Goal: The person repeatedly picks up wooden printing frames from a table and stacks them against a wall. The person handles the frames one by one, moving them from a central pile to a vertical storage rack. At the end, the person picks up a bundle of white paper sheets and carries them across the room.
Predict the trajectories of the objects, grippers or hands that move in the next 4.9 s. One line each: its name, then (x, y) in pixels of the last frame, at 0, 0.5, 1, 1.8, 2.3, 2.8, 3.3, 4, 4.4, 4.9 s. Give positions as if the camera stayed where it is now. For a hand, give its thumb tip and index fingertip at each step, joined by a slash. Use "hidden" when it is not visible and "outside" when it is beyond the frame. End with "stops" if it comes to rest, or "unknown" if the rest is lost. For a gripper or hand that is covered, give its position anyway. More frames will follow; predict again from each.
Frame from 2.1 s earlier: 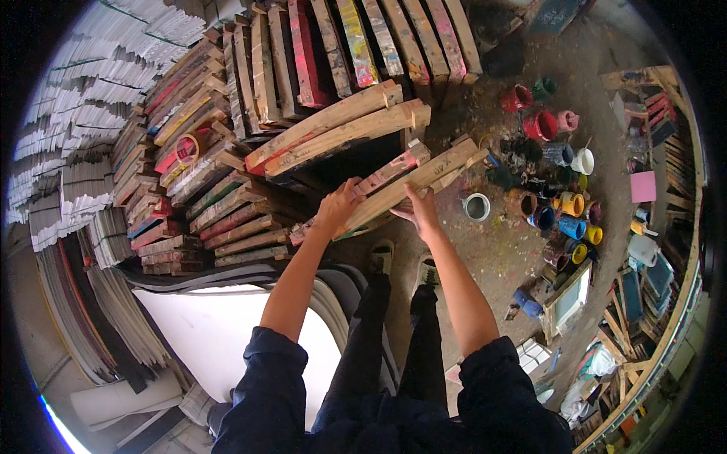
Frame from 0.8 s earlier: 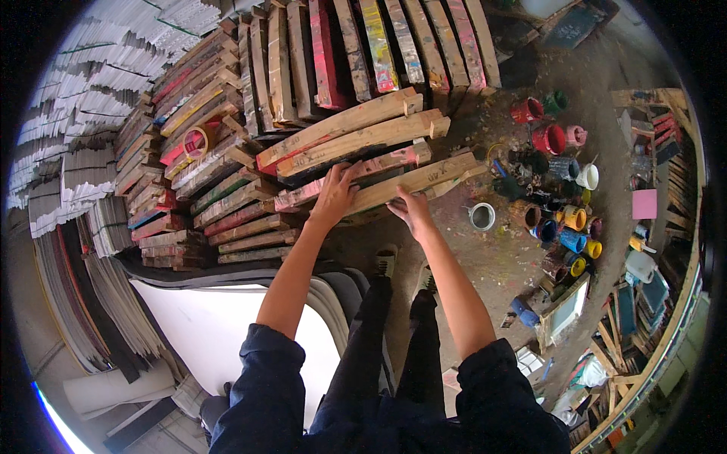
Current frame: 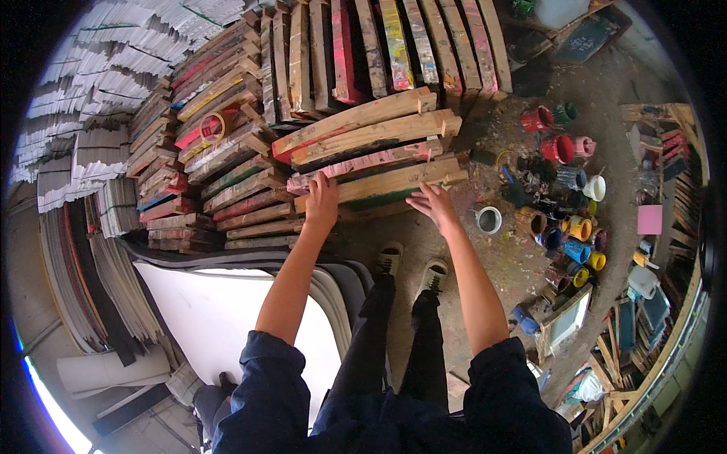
left hand: (331, 201)/(330, 179) (361, 199)/(357, 169) (348, 202)/(346, 175) (365, 216)/(364, 181) (354, 305)/(356, 291) (492, 339)/(498, 330) (503, 377)/(506, 369) (532, 391)/(534, 386) (531, 377)/(536, 373) (526, 363)/(530, 367)
right hand: (424, 183)/(420, 187) (431, 155)/(439, 143) (440, 153)/(448, 140) (476, 223)/(482, 213) (471, 402)/(470, 397) (424, 420)/(420, 416) (450, 432)/(448, 428) (494, 417)/(492, 415) (492, 402)/(489, 400) (501, 376)/(494, 381)

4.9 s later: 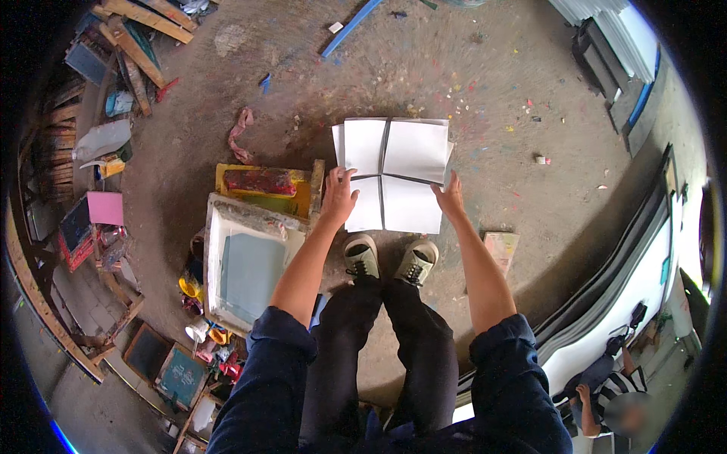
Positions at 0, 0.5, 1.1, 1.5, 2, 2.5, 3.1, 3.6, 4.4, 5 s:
tied bundle of white sheets: (394, 175) (397, 173) hidden hidden hidden outside hidden hidden hidden hidden
left hand: (358, 191)/(354, 169) (363, 172)/(359, 166) unknown

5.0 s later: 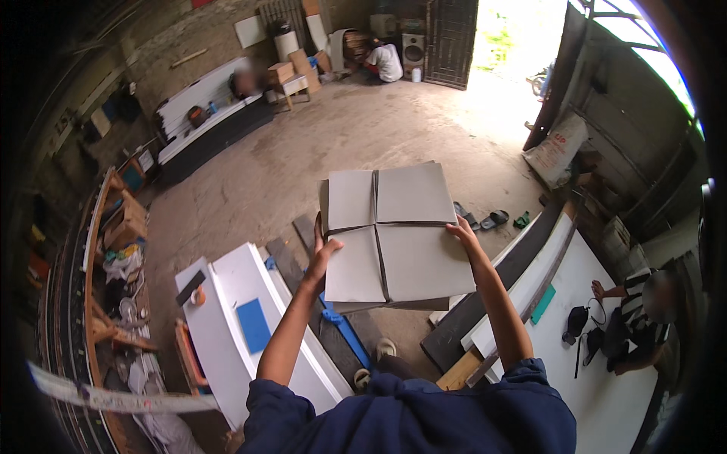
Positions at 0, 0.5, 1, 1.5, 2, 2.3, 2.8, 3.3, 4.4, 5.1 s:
tied bundle of white sheets: (393, 234) (452, 161) (491, 121) (512, 105) (541, 106) (566, 115) (598, 129) (611, 144) (638, 164) (643, 198)
left hand: (340, 244)/(325, 216) (419, 147)/(409, 137) (465, 99)/(458, 95) (494, 90)/(489, 90) (528, 91)/(525, 91) (555, 99)/(554, 99) (592, 115)/(591, 117) (607, 133)/(607, 134) (635, 162)/(639, 166) (643, 194)/(645, 199)
right hand: (447, 225)/(450, 212) (490, 164)/(496, 166) (520, 131)/(525, 134) (534, 112)/(539, 120) (557, 112)/(561, 122) (579, 122)/(581, 132) (608, 133)/(610, 144) (618, 148)/(620, 160) (640, 160)/(645, 173) (644, 201)/(645, 212)

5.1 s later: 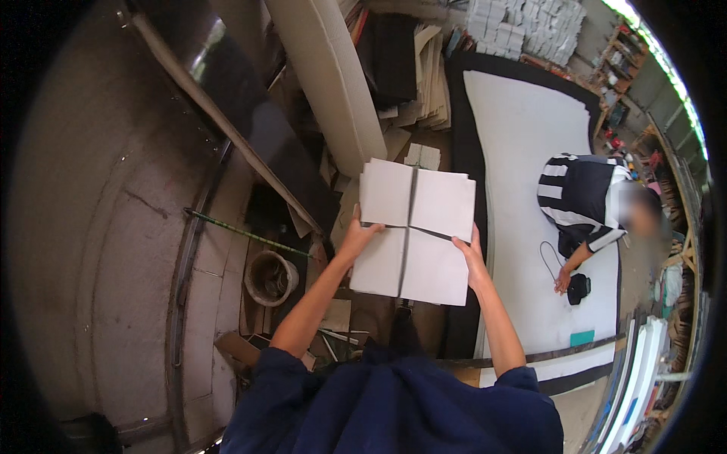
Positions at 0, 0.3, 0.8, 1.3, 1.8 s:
tied bundle of white sheets: (412, 232) (430, 236) (398, 249) (384, 233) (385, 225)
left hand: (382, 226)/(371, 206) (405, 234)/(392, 220) (379, 252)/(366, 240) (372, 247)/(355, 230) (381, 239)/(370, 212)
right hand: (454, 241)/(469, 226) (459, 239)/(471, 231) (424, 249)/(434, 243) (401, 247)/(418, 233) (418, 247)/(424, 242)

